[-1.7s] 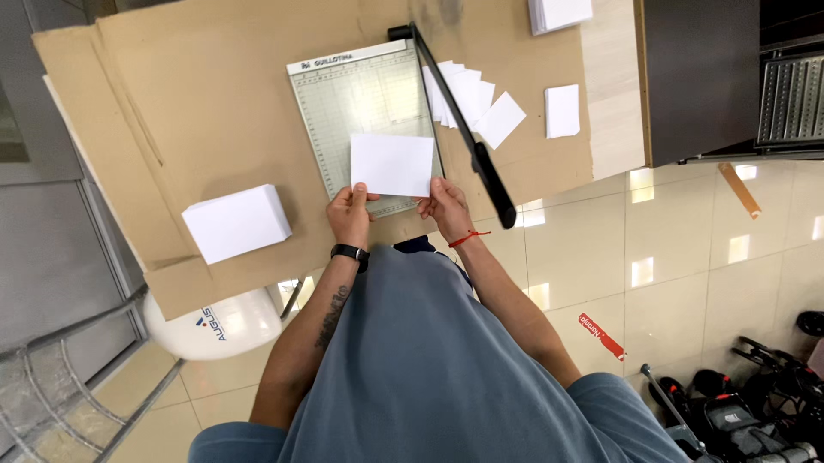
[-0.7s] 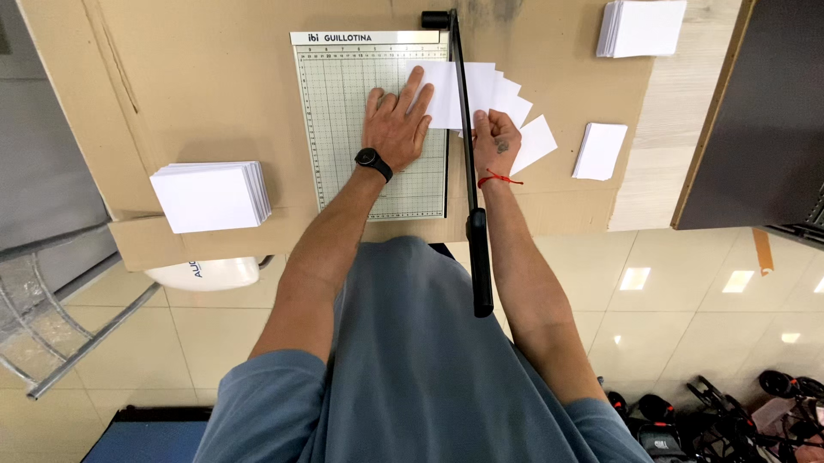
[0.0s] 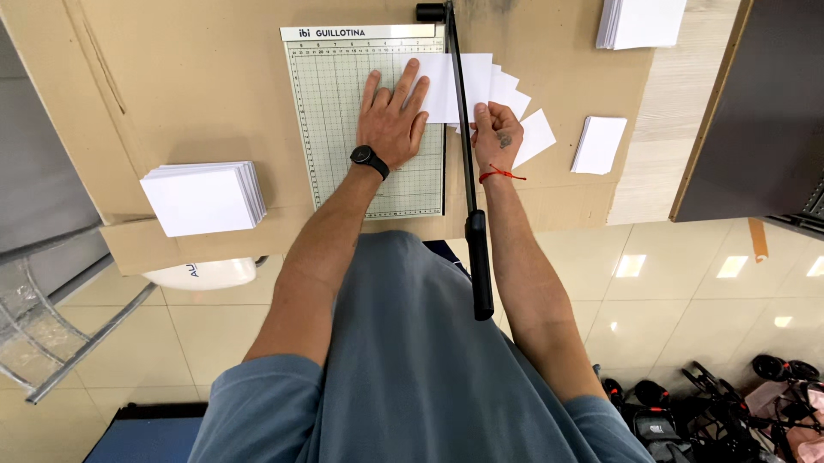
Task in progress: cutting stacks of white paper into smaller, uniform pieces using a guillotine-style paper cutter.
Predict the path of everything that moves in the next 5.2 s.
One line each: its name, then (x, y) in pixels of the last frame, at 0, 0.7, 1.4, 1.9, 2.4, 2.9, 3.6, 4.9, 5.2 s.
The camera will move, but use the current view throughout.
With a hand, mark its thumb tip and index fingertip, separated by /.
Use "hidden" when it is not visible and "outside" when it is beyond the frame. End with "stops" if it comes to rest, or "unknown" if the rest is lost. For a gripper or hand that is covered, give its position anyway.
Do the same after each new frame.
black paper cutter blade arm: (469, 165) (469, 165) (469, 165) (458, 168) (455, 158) (456, 155) (450, 164) stops
white paper sheet: (444, 87) (444, 87) (448, 91) (449, 90) (434, 90) (431, 92) (433, 152) hidden hidden
left hand: (428, 112)/(426, 78) (432, 114)/(429, 78) (433, 115)/(431, 79) (431, 118)/(426, 80) (437, 118)/(430, 81) (436, 119)/(430, 82) (438, 181)/(445, 149) (293, 255)/(291, 241) (268, 262)/(267, 251)
right hand: (481, 102)/(478, 107) (484, 100)/(481, 105) (510, 131)/(500, 134) (453, 261)/(445, 268) (452, 254)/(452, 270) (457, 256)/(446, 278) (451, 162)/(453, 160) (224, 245)/(224, 228) (232, 229)/(208, 202)

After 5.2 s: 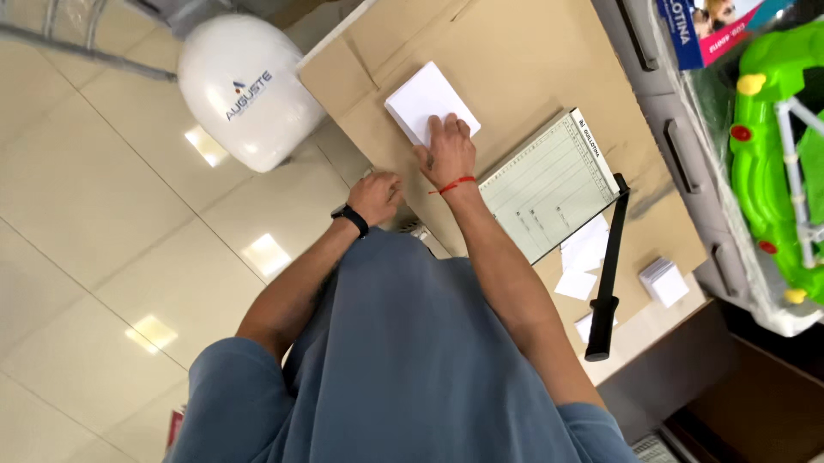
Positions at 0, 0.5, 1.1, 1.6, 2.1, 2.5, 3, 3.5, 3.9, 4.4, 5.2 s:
white paper sheet: (433, 105) (433, 105) (433, 105) (433, 105) (433, 105) (433, 104) (429, 105) (435, 111) (463, 133) (517, 194) (544, 235)
left hand: (400, 192)/(401, 184) (397, 144)/(383, 111) (403, 136)/(397, 101) (404, 136)/(391, 101) (402, 134)/(388, 100) (404, 132)/(388, 104) (403, 121)/(404, 110) (400, 105)/(402, 107) (426, 119)/(428, 119) (491, 179)/(490, 184) (518, 235)/(519, 238)
right hand: (415, 149)/(432, 120) (420, 145)/(434, 110) (426, 142)/(438, 99) (427, 141)/(440, 97) (430, 143)/(441, 94) (430, 142)/(439, 97) (430, 143)/(440, 98) (427, 139)/(440, 104) (475, 176)/(473, 177) (528, 232)/(524, 234) (568, 274)/(582, 267)

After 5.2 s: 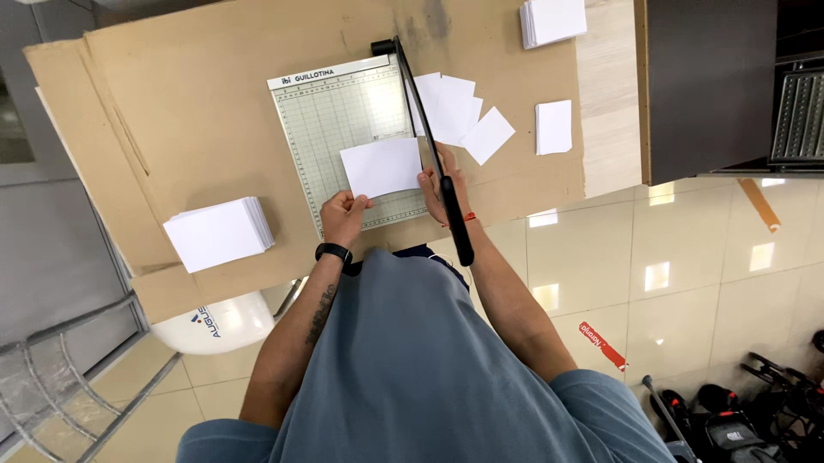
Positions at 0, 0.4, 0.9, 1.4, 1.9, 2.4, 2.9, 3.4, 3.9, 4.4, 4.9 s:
white paper sheet: (382, 167) (383, 163) (386, 162) (385, 163) (398, 157) (404, 116) (408, 104) stops
left hand: (364, 199)/(369, 199) (369, 196)/(376, 197) (368, 196)/(374, 197) (369, 197)/(376, 198) (383, 191)/(387, 194) (370, 132)/(375, 110) (392, 126)/(389, 96) (394, 121)/(390, 95) stops
right hand: (422, 174)/(427, 150) (418, 169)/(427, 172) (397, 180)/(429, 130) (392, 187)/(416, 137) (425, 159)/(430, 156) (437, 125)/(438, 130) (440, 105)/(440, 113) stops

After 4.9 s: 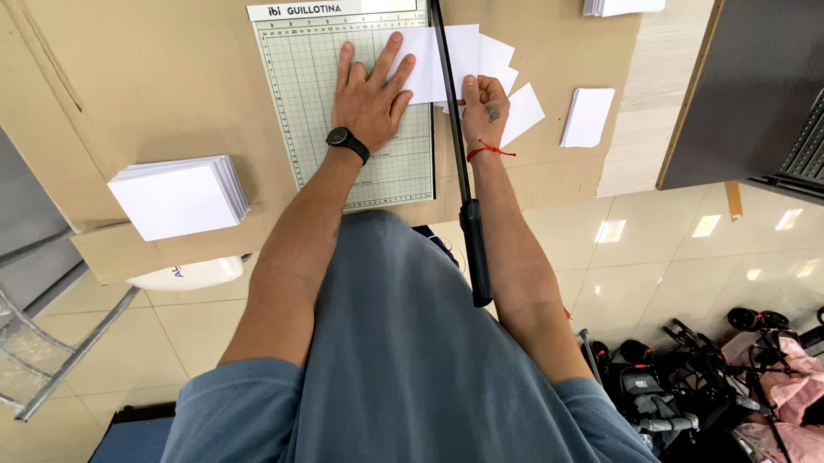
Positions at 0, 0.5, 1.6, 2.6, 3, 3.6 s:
black paper cutter blade arm: (458, 147) (458, 147) (453, 150) (489, 161) (433, 139) (433, 139)
white paper sheet: (431, 64) (431, 65) (434, 62) (412, 63) (424, 128) (475, 93)
left hand: (413, 92)/(414, 56) (412, 92)/(414, 55) (411, 91)/(410, 54) (418, 92)/(416, 53) (429, 154)/(433, 123) (399, 192)/(399, 165)
right hand: (470, 74)/(467, 84) (471, 75)/(466, 84) (455, 241)/(456, 268) (525, 221)/(466, 261) (445, 154)/(443, 151) (488, 106)/(491, 112)

